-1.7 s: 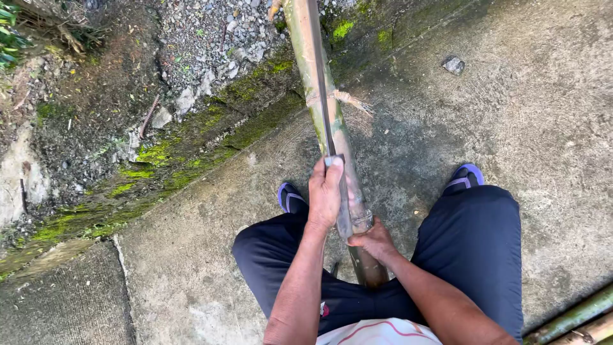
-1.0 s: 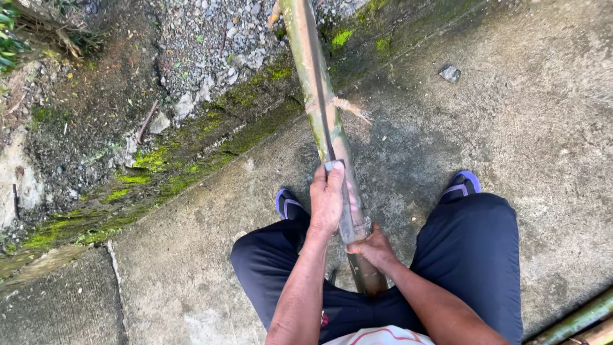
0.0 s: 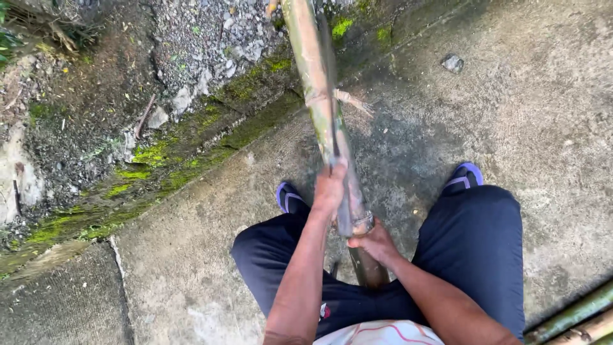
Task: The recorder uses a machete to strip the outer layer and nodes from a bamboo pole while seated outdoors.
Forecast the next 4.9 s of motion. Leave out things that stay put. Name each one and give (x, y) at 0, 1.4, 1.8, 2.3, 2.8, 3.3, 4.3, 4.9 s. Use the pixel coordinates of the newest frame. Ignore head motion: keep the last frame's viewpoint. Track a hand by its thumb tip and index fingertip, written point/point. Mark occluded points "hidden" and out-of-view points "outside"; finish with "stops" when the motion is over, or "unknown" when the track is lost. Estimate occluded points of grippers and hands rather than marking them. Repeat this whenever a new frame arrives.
machete: (333, 120) (368, 116) (344, 122) (341, 123) (388, 116) (342, 131) (334, 137) (333, 134)
left hand: (338, 156)/(340, 163) (373, 163)/(354, 159) (350, 157)/(330, 159) (347, 161)/(322, 160) (385, 162)/(358, 148) (361, 173)/(351, 172) (348, 168)/(346, 173) (346, 175)/(336, 169)

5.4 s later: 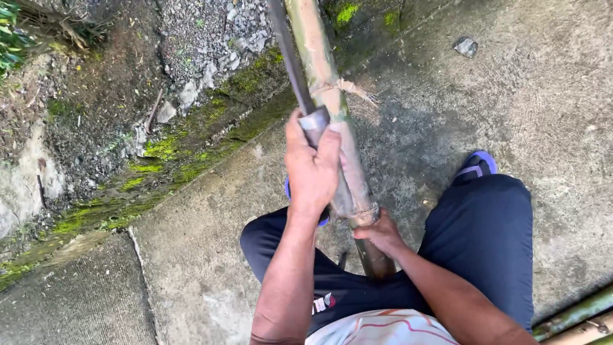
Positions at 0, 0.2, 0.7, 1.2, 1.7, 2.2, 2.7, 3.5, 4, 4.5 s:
machete: (301, 91) (328, 124) (343, 137) (331, 121) (351, 112) (346, 120) (354, 113) (355, 124) (318, 110) (350, 131)
bamboo pole with a branch stub: (341, 132) (338, 131) (335, 129) (339, 128) (332, 126) (330, 128) (333, 133) (354, 135) (336, 104) (343, 143)
left hand: (332, 129)/(312, 109) (346, 162)/(336, 154) (363, 176)/(355, 172) (346, 164)/(339, 157) (361, 166)/(351, 156) (355, 162)/(344, 165) (361, 154)/(341, 152) (366, 159)/(358, 161) (334, 132)/(321, 118) (359, 148)/(360, 153)

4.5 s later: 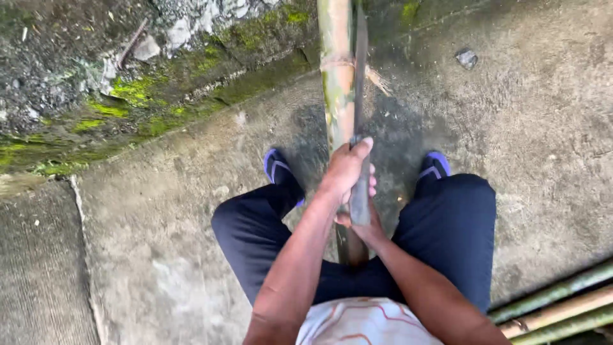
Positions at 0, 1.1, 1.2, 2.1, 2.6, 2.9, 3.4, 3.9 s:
machete: (359, 110) (356, 88) (355, 101) stops
bamboo pole with a branch stub: (341, 123) (342, 99) (344, 114) (340, 109) (340, 110) (340, 110) (336, 111) (346, 108)
left hand: (367, 130)/(363, 136) (362, 119)/(341, 107) (356, 139)/(335, 137) (372, 121)/(366, 125) (366, 127)/(356, 134) (365, 128)/(353, 134) (358, 141)/(348, 147) (366, 149)/(357, 151)
right hand: (336, 218)/(349, 186) (335, 213)/(356, 196) (334, 209)/(356, 187) (333, 211)/(346, 192) (333, 213)/(355, 196) (334, 215)/(357, 198) (333, 215)/(358, 196) (347, 204)/(347, 192)

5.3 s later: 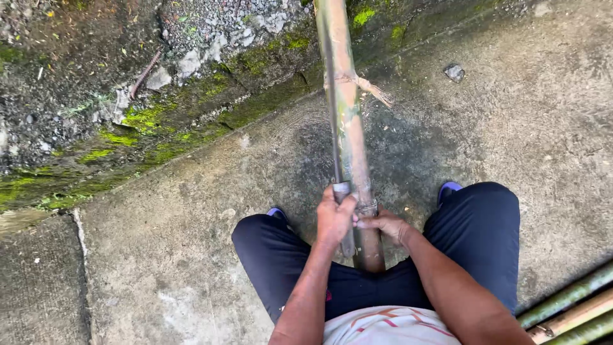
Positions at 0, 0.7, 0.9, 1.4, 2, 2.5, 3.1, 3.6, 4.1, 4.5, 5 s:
machete: (335, 149) (404, 91) (386, 103) (445, 86) (418, 81) (375, 96) (361, 117) (369, 100) (370, 93) (369, 84) (369, 85)
bamboo pole with a branch stub: (351, 134) (338, 105) (343, 117) (338, 105) (335, 92) (338, 110) (337, 125) (334, 112) (332, 105) (335, 99) (336, 100)
left hand: (355, 196)/(347, 190) (416, 119)/(397, 110) (390, 133)/(366, 128) (456, 117)/(421, 94) (430, 105)/(410, 114) (380, 118)/(367, 132) (362, 151)/(364, 164) (381, 128)/(366, 127) (385, 127)/(365, 118) (384, 119)/(374, 122) (382, 114)/(375, 121)
right hand: (358, 227)/(356, 216) (354, 225)/(357, 212) (354, 227)/(354, 214) (352, 222)/(354, 208) (351, 221)/(356, 206) (351, 223)/(352, 208) (348, 226)/(352, 209) stops

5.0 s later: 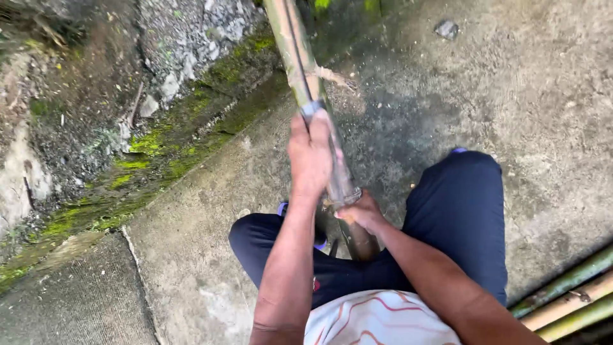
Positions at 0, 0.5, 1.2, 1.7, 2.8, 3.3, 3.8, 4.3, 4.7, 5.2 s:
machete: (306, 84) (317, 99) (295, 79) (306, 99) (328, 85) (321, 95) (331, 119) (333, 123) (336, 124) (309, 102)
bamboo pole with a branch stub: (314, 94) (313, 109) (331, 133) (332, 138) (309, 94) (313, 107) (323, 131) (322, 125) (325, 127) (326, 113)
left hand: (321, 112)/(324, 118) (329, 127)/(332, 135) (310, 108)/(316, 109) (318, 125)/(323, 128) (346, 120)/(326, 96) (332, 124)/(321, 113) (334, 156)/(321, 153) (339, 156)/(339, 158) (344, 157)/(345, 161) (323, 131)/(327, 126)
right hand: (339, 218)/(346, 200) (340, 219)/(355, 198) (340, 220)/(340, 204) (339, 217)/(353, 199) (339, 216)/(359, 197) (339, 215)/(356, 195) (340, 212)/(358, 194) (339, 216)/(360, 197) (343, 211)/(359, 192) (340, 212)/(358, 192)

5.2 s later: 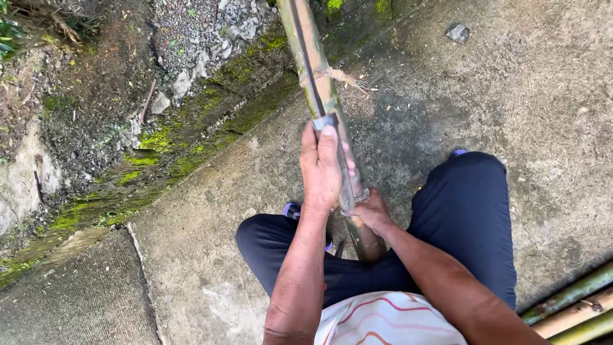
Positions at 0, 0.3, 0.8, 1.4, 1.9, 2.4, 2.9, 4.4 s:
machete: (317, 99) (337, 115) (327, 101) (331, 108) (333, 95) (321, 90) (321, 90) (325, 108)
bamboo pole with a branch stub: (331, 110) (329, 122) (323, 112) (326, 118) (320, 100) (307, 87) (308, 89) (320, 119)
left hand: (330, 128)/(334, 123) (341, 138)/(335, 134) (338, 135)/(330, 130) (340, 134)/(343, 141) (346, 120)/(327, 109) (337, 115)/(322, 99) (334, 119)/(323, 108) (337, 144)/(344, 153)

